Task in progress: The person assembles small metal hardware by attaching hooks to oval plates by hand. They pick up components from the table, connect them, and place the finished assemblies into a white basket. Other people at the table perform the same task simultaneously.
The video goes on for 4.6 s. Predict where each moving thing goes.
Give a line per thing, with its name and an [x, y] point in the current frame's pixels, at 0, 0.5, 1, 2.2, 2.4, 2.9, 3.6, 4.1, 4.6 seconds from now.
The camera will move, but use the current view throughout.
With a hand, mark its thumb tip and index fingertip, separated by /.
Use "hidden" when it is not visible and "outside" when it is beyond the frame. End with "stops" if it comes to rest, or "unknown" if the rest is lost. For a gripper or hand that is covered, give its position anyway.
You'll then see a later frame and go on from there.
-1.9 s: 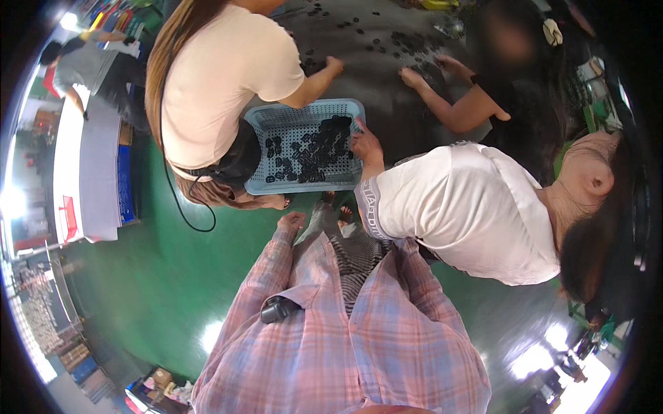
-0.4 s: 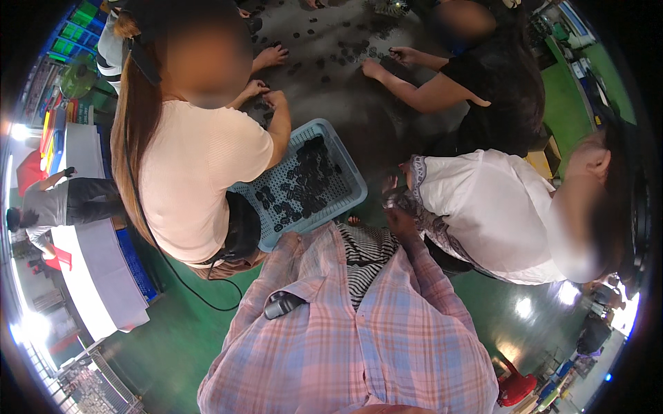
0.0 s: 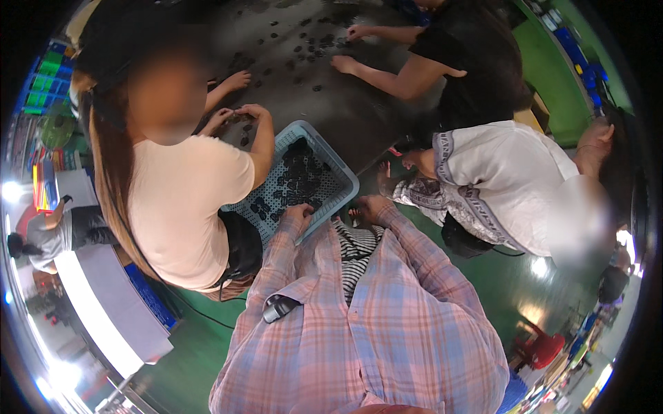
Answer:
left hand: [312, 217]/[311, 210] [311, 221]/[310, 212] [319, 165]/[323, 163] [345, 143]/[347, 137] [343, 146]/[346, 140] [339, 138]/[339, 134] [317, 121]/[320, 118] [322, 112]/[324, 109] [308, 112]/[306, 108]
right hand: [362, 208]/[359, 202] [359, 208]/[361, 204] [339, 116]/[330, 107] [376, 165]/[373, 163] [378, 157]/[376, 155] [333, 94]/[331, 85] [349, 49]/[357, 40] [318, 72]/[313, 60] [355, 98]/[353, 95]

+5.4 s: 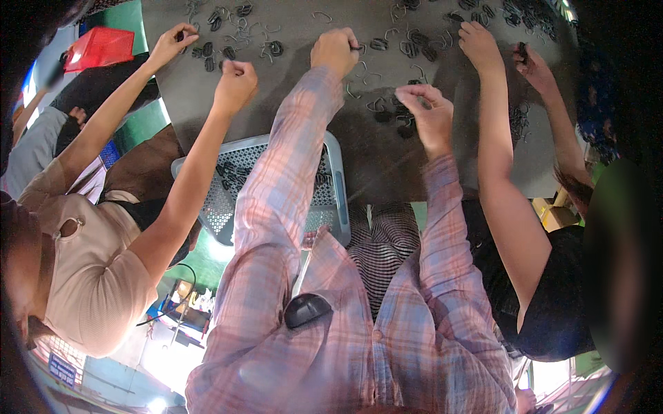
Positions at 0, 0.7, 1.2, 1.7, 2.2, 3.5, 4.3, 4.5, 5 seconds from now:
handful of black oval plates: [355, 47] outside [366, 25] [372, 67] [353, 29] [343, 45] [362, 109] [358, 108] [350, 105]
handful of black oval plates: hidden hidden hidden [431, 66] [420, 62] [433, 99] [399, 115] [400, 109] [395, 110]
left hand: [355, 53]/[352, 42] outside [400, 3]/[388, 0] [376, 69]/[366, 59] [371, 44]/[362, 39] [365, 48]/[358, 48] [353, 126]/[356, 115] [367, 105]/[368, 94] [374, 98]/[375, 80]
right hand: [399, 96]/[404, 89] [385, 76]/[390, 71] [432, 41]/[424, 51] [446, 47]/[423, 48] [413, 30]/[430, 33] [411, 86]/[414, 88] [393, 114]/[406, 113] [390, 111]/[408, 99] [392, 114]/[393, 104]

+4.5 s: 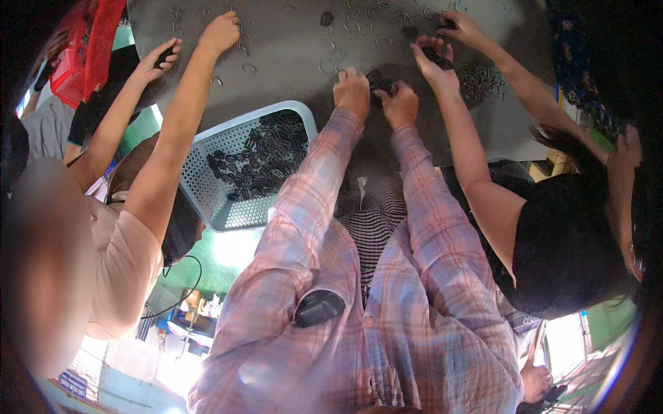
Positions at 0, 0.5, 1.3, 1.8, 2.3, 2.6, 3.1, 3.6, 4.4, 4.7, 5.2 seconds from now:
handful of black oval plates: [351, 90] [343, 90] [334, 89] [325, 56] [317, 25] [312, 41] [340, 82] [354, 99] [225, 175] hidden hidden
handful of black oval plates: [390, 91] [384, 92] [372, 63] [375, 79] [352, 67] [367, 86] [383, 48] [384, 43] [274, 88] [215, 127] [215, 127]
left hand: [359, 89]/[359, 79] [364, 83]/[364, 66] [346, 93]/[338, 88] [336, 77]/[332, 73] [318, 29]/[311, 25] [315, 40]/[317, 33] [346, 86]/[338, 77] [358, 108]/[353, 92] [238, 169]/[230, 159] [228, 150]/[218, 135] [316, 31]/[316, 23]
right hand: [381, 94]/[396, 82] [382, 95]/[383, 87] [363, 71]/[381, 56] [207, 71]/[210, 69] [344, 71]/[360, 63] [353, 85]/[360, 89] [378, 48]/[391, 48] [371, 42]/[388, 47] [248, 160]/[243, 148] [275, 77]/[269, 58] [326, 17]/[332, 8]

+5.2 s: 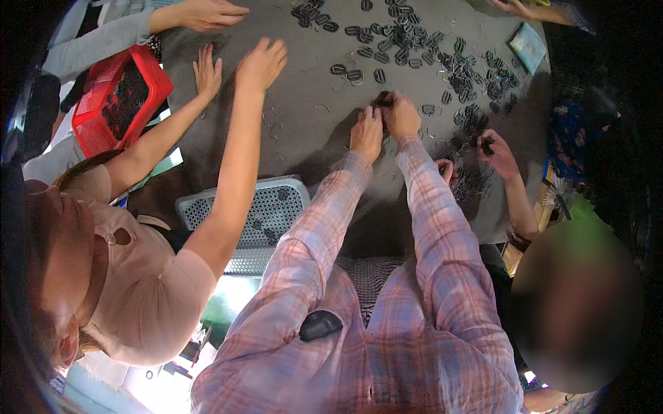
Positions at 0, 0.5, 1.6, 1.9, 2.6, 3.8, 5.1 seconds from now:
left hand: [374, 122]/[376, 114] [353, 141]/[356, 135] [368, 127]/[371, 121] [387, 169]/[387, 158] [350, 130]/[348, 123] [377, 154]/[380, 141] [360, 171]/[356, 139]
right hand: [384, 109]/[390, 101] [403, 127]/[410, 127] [388, 105]/[395, 104] [379, 98]/[385, 94] [413, 174]/[411, 171] [390, 198]/[394, 195] [402, 137]/[425, 120]

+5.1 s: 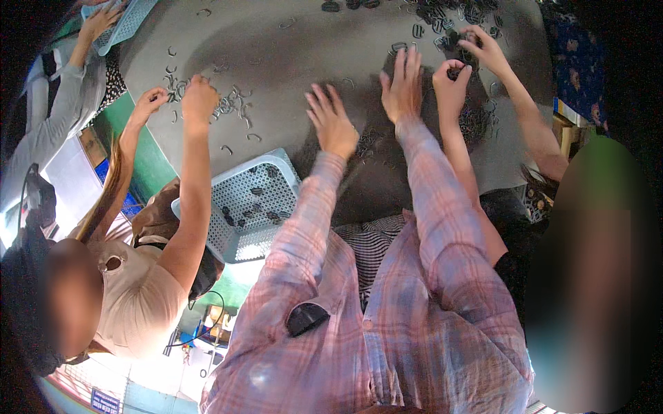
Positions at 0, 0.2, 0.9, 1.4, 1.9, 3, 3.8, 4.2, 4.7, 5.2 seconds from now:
small pile of metal hooks: [365, 145] [375, 137] [367, 144] [342, 155] stops
stack of black oval plates: hidden hidden hidden hidden [304, 124] hidden [283, 73] [319, 83] [313, 84] [299, 93]
left hand: [345, 120]/[331, 88] [369, 130]/[362, 94] [350, 150]/[351, 120] [339, 131]/[340, 117] [302, 105]/[311, 102] [313, 104]/[306, 102] [291, 68]/[292, 67] [329, 89]/[322, 83] [325, 88]/[312, 81] [297, 86]/[302, 80]
right hand: [381, 74]/[401, 51] [374, 99]/[391, 75] [388, 89]/[387, 72] [354, 105]/[362, 101] outside [350, 99]/[352, 88] [343, 91]/[346, 88] [379, 67]/[362, 66] [339, 99]/[351, 87] [361, 87]/[368, 91]

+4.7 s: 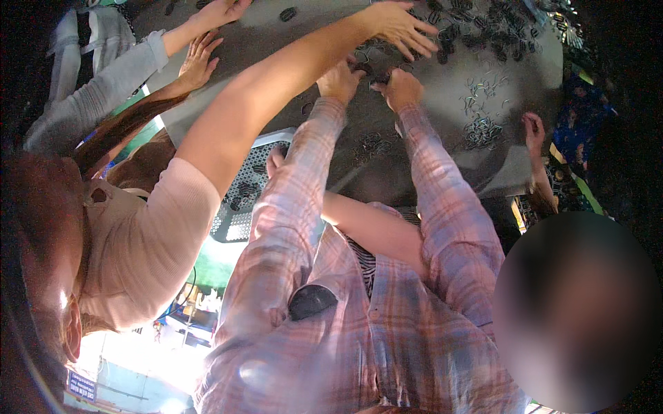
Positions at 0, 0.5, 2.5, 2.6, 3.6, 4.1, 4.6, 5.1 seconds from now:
stack of black oval plates: [354, 66] [347, 71] [340, 94] [339, 95] [327, 76] [320, 65] [328, 74] [336, 82]
left hand: [366, 73]/[354, 62] [348, 64]/[352, 60] [342, 97]/[332, 91] [341, 97]/[332, 92] [366, 75]/[357, 63] [325, 62]/[324, 57] [347, 17]/[341, 4] [342, 85]/[342, 77]
right hand: [375, 88]/[389, 79] [405, 83]/[408, 87] [376, 110]/[384, 111] [372, 116]/[381, 117] [404, 48]/[412, 37] [406, 8]/[408, 15] [359, 12]/[372, 1] [388, 84]/[385, 75]

